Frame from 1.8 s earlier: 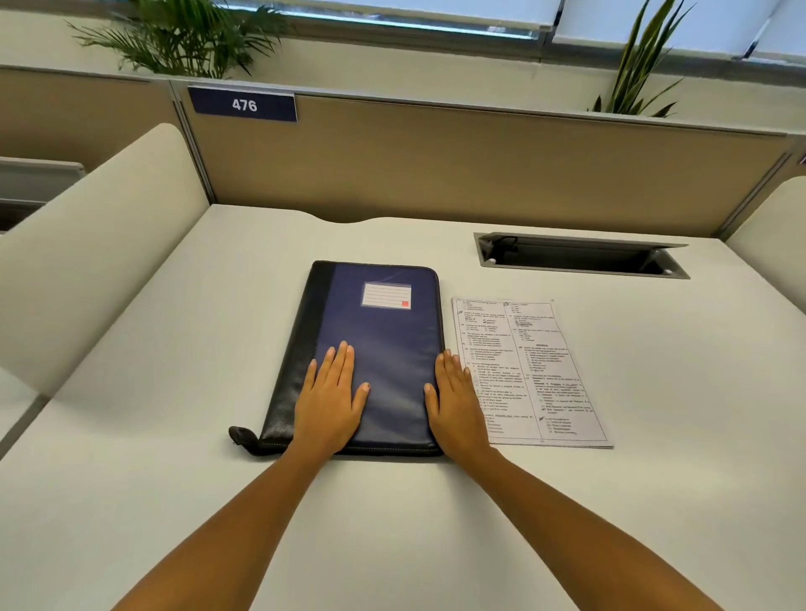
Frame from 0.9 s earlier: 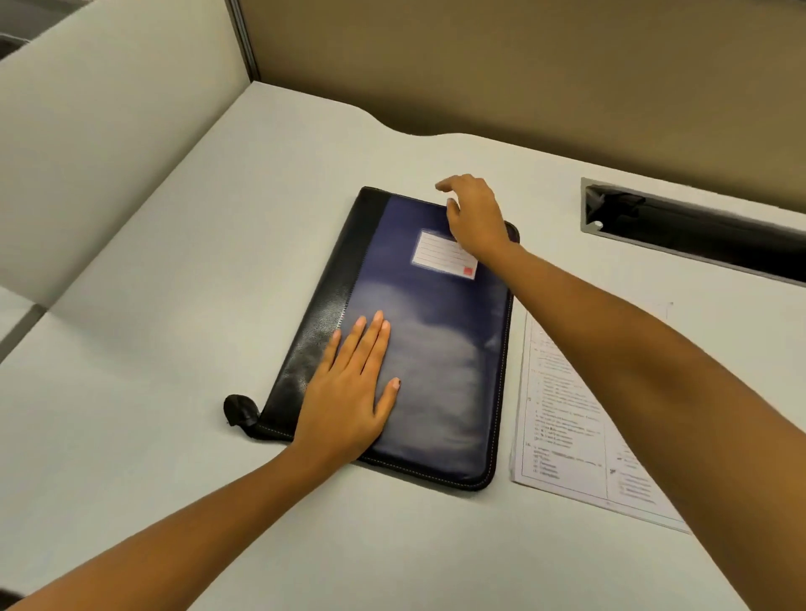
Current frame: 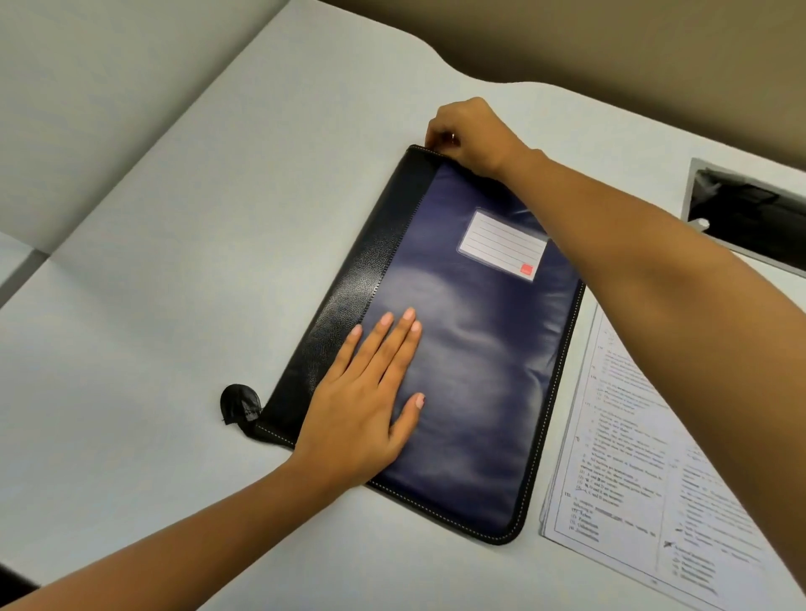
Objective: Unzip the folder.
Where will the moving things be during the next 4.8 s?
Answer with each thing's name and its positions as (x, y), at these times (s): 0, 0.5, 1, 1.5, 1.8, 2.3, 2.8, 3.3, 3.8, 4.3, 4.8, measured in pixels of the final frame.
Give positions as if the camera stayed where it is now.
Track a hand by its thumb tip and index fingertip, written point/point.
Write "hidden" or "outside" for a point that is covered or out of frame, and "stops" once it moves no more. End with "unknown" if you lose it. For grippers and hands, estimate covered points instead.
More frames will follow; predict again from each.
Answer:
left hand: (418, 389)/(412, 323) (418, 390)/(412, 324) (418, 390)/(412, 324) (418, 392)/(412, 325) (418, 393)/(411, 326) (418, 394)/(412, 327) (418, 393)/(410, 326) (418, 395)/(412, 326) (419, 395)/(413, 326) (419, 406)/(409, 334) (320, 447)/(315, 358)
right hand: (442, 148)/(436, 150) (514, 169)/(519, 171) (609, 226)/(609, 225) (598, 306)/(600, 303) (585, 357)/(584, 352) (577, 357)/(579, 356) (582, 361)/(579, 354) (582, 344)/(578, 338) (552, 464)/(547, 455) (532, 535)/(531, 524) (524, 547)/(527, 534)

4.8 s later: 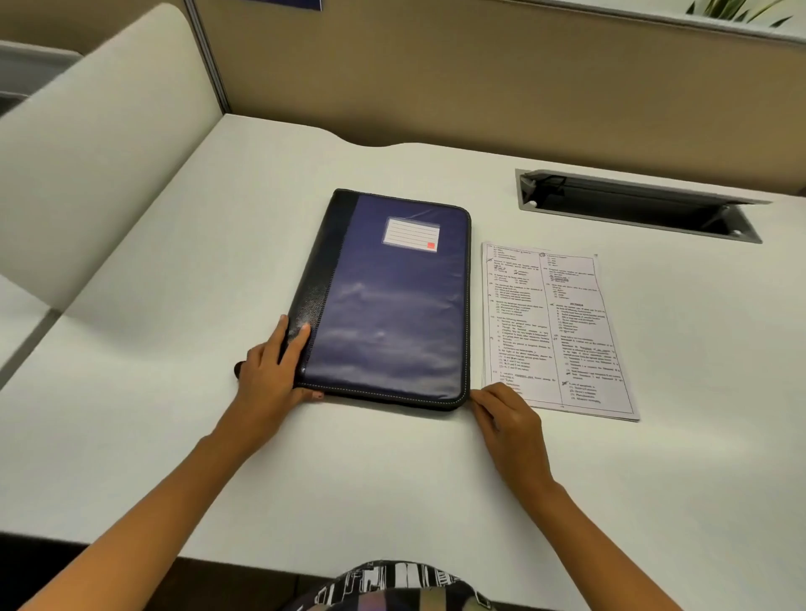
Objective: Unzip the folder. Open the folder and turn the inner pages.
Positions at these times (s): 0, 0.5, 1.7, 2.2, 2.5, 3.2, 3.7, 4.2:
blue and black zip folder: (382, 296) (381, 297) (381, 300) (379, 300) (379, 301) (372, 291) (317, 295) (318, 311)
left hand: (317, 395)/(300, 328) (325, 388)/(303, 322) (288, 338)/(305, 328) (297, 355)/(302, 324) (347, 392)/(325, 340) (297, 364)/(306, 322) (227, 358)/(252, 355) (212, 373)/(235, 380)
right hand: (475, 408)/(473, 397) (435, 430)/(433, 418) (289, 400)/(282, 397) (333, 404)/(328, 396) (453, 392)/(472, 365) (448, 351)/(427, 344) (400, 384)/(405, 347) (407, 410)/(418, 372)

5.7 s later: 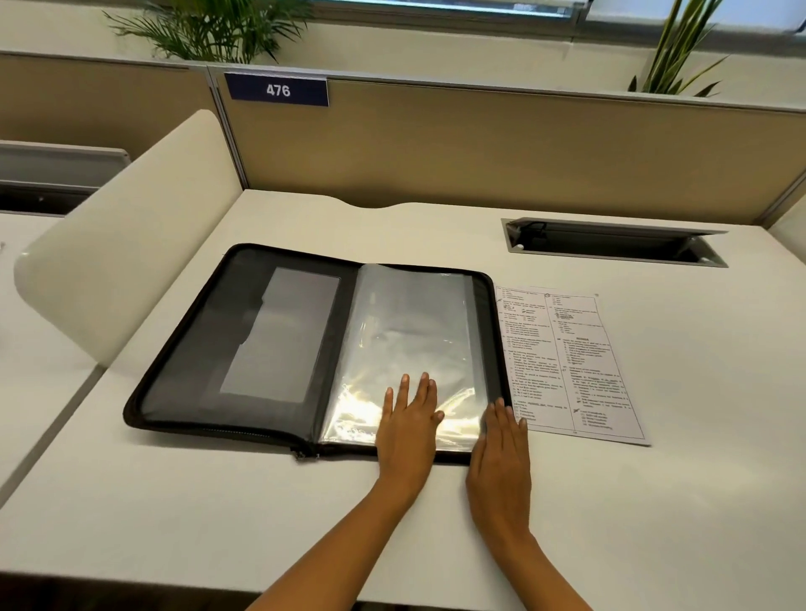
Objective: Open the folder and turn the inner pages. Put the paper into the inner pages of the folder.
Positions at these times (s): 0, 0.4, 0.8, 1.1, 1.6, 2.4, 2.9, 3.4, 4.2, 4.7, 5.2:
stack of printed paper sheets: (563, 360) (563, 360) (563, 360) (563, 360) (563, 360) (563, 360) (563, 360) (563, 360) (557, 349) (573, 337) (630, 262)
left hand: (440, 409)/(428, 372) (310, 362)/(325, 357) (244, 378)/(197, 371) (457, 427)/(413, 368) (408, 395)/(408, 368) (366, 397)/(348, 359) (401, 390)/(375, 353) (512, 375)/(507, 334) (516, 381)/(508, 341) (524, 365)/(505, 328) (554, 270)/(551, 265)
right hand: (488, 441)/(497, 412) (487, 440)/(494, 414) (489, 441)/(493, 414) (490, 441)/(496, 412) (492, 441)/(496, 412) (415, 420)/(417, 384) (471, 404)/(469, 381) (598, 372)/(638, 380) (585, 367)/(617, 372) (615, 344)/(621, 339) (692, 291)/(694, 288)

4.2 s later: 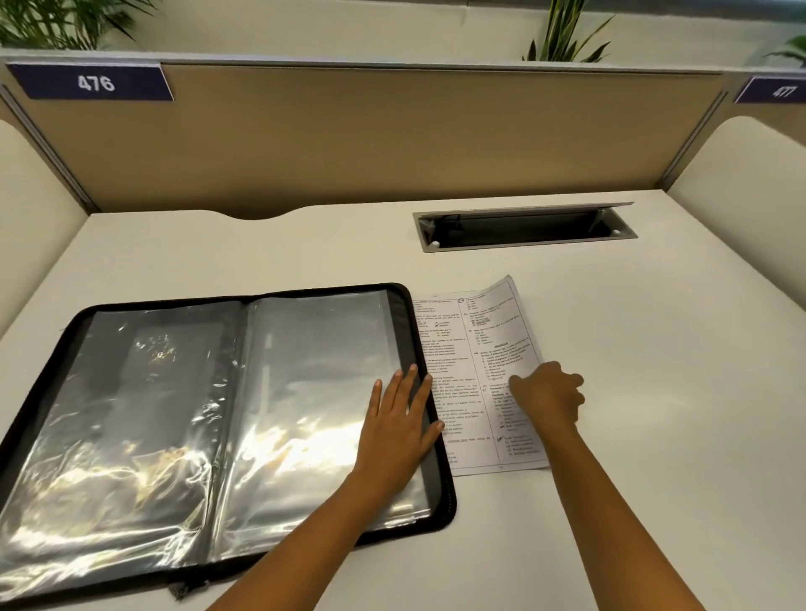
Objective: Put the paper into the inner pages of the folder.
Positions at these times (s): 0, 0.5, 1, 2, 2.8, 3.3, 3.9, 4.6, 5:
blue and black zip folder: (230, 422) (230, 422) (230, 422) (230, 422) (230, 422) (230, 422) (230, 422) (234, 406) (236, 399)
stack of printed paper sheets: (479, 377) (490, 368) (528, 292) (559, 300) (560, 305) (534, 293) (428, 248) (369, 232) (360, 224)
left hand: (441, 417)/(427, 369) (444, 403)/(421, 356) (460, 291)/(459, 281) (480, 284)/(485, 277) (480, 323)/(486, 311) (460, 307)/(468, 306) (320, 296)/(330, 296) (313, 314)/(310, 312) (310, 298)/(306, 297)
right hand: (514, 381)/(546, 379) (539, 357)/(545, 348) (609, 302)/(610, 296) (617, 328)/(617, 323) (607, 358)/(607, 346) (599, 333)/(590, 330) (478, 276)/(467, 271) (408, 259)/(403, 253) (397, 255)/(391, 246)

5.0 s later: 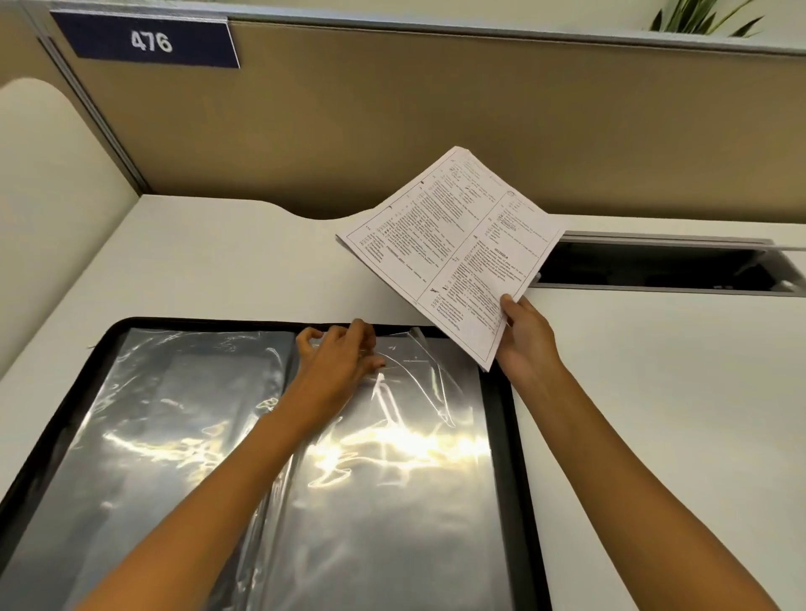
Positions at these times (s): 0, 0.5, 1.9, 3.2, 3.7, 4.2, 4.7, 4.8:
stack of printed paper sheets: (455, 252) (453, 239) (423, 237) (420, 247) (418, 247) (391, 295) (386, 319) (388, 320)
left hand: (381, 347)/(376, 343) (360, 329)/(357, 331) (330, 344)/(335, 331) (344, 343)/(337, 340) (296, 328)/(316, 330) (353, 357)/(351, 336) (377, 350)/(371, 329) (376, 344)/(371, 332)
right hand: (499, 298)/(492, 284) (486, 289)/(484, 274) (470, 283)/(470, 265) (466, 288)/(467, 269) (461, 292)/(464, 270) (442, 296)/(441, 286) (439, 300)/(437, 303) (442, 287)/(441, 284)

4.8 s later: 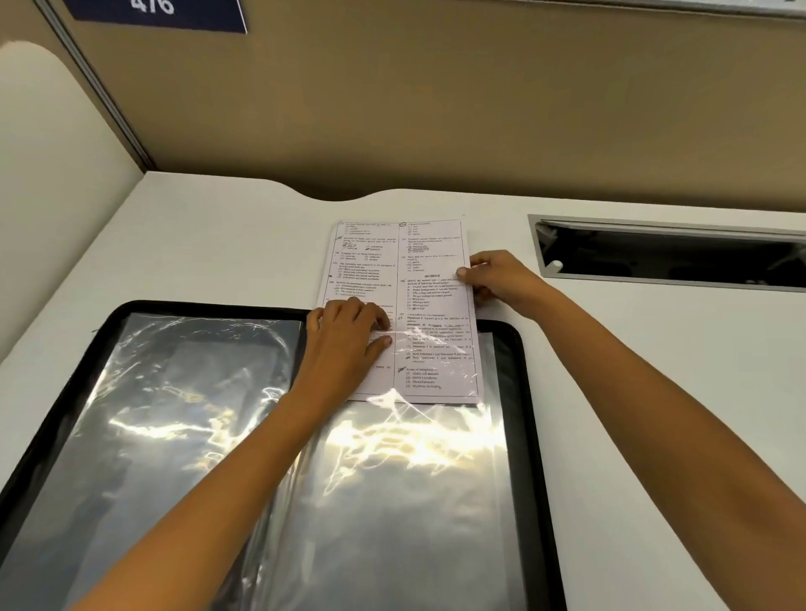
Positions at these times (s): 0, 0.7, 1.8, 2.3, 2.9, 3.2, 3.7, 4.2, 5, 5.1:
blue and black zip folder: (283, 461) (282, 459) (280, 465) (280, 464) (280, 467) (280, 466) (277, 483) stops
stack of printed paper sheets: (401, 309) (400, 358) (388, 461) (390, 480) (387, 496) (389, 493) (388, 505) stops
left hand: (388, 334)/(383, 321) (385, 323)/(396, 316) (381, 323)/(390, 327) (377, 319)/(392, 327) (374, 322)/(389, 328) (373, 321)/(389, 327) (380, 326)/(388, 307) (353, 520)/(349, 461) outside/(189, 599) outside
right hand: (459, 276)/(457, 272) (455, 309)/(451, 270) (423, 303)/(421, 316) (419, 326)/(422, 340) (406, 334)/(426, 355) (412, 331)/(421, 352) (437, 335)/(432, 310) (446, 494)/(445, 442) (457, 603)/(490, 535) (458, 603)/(489, 532)

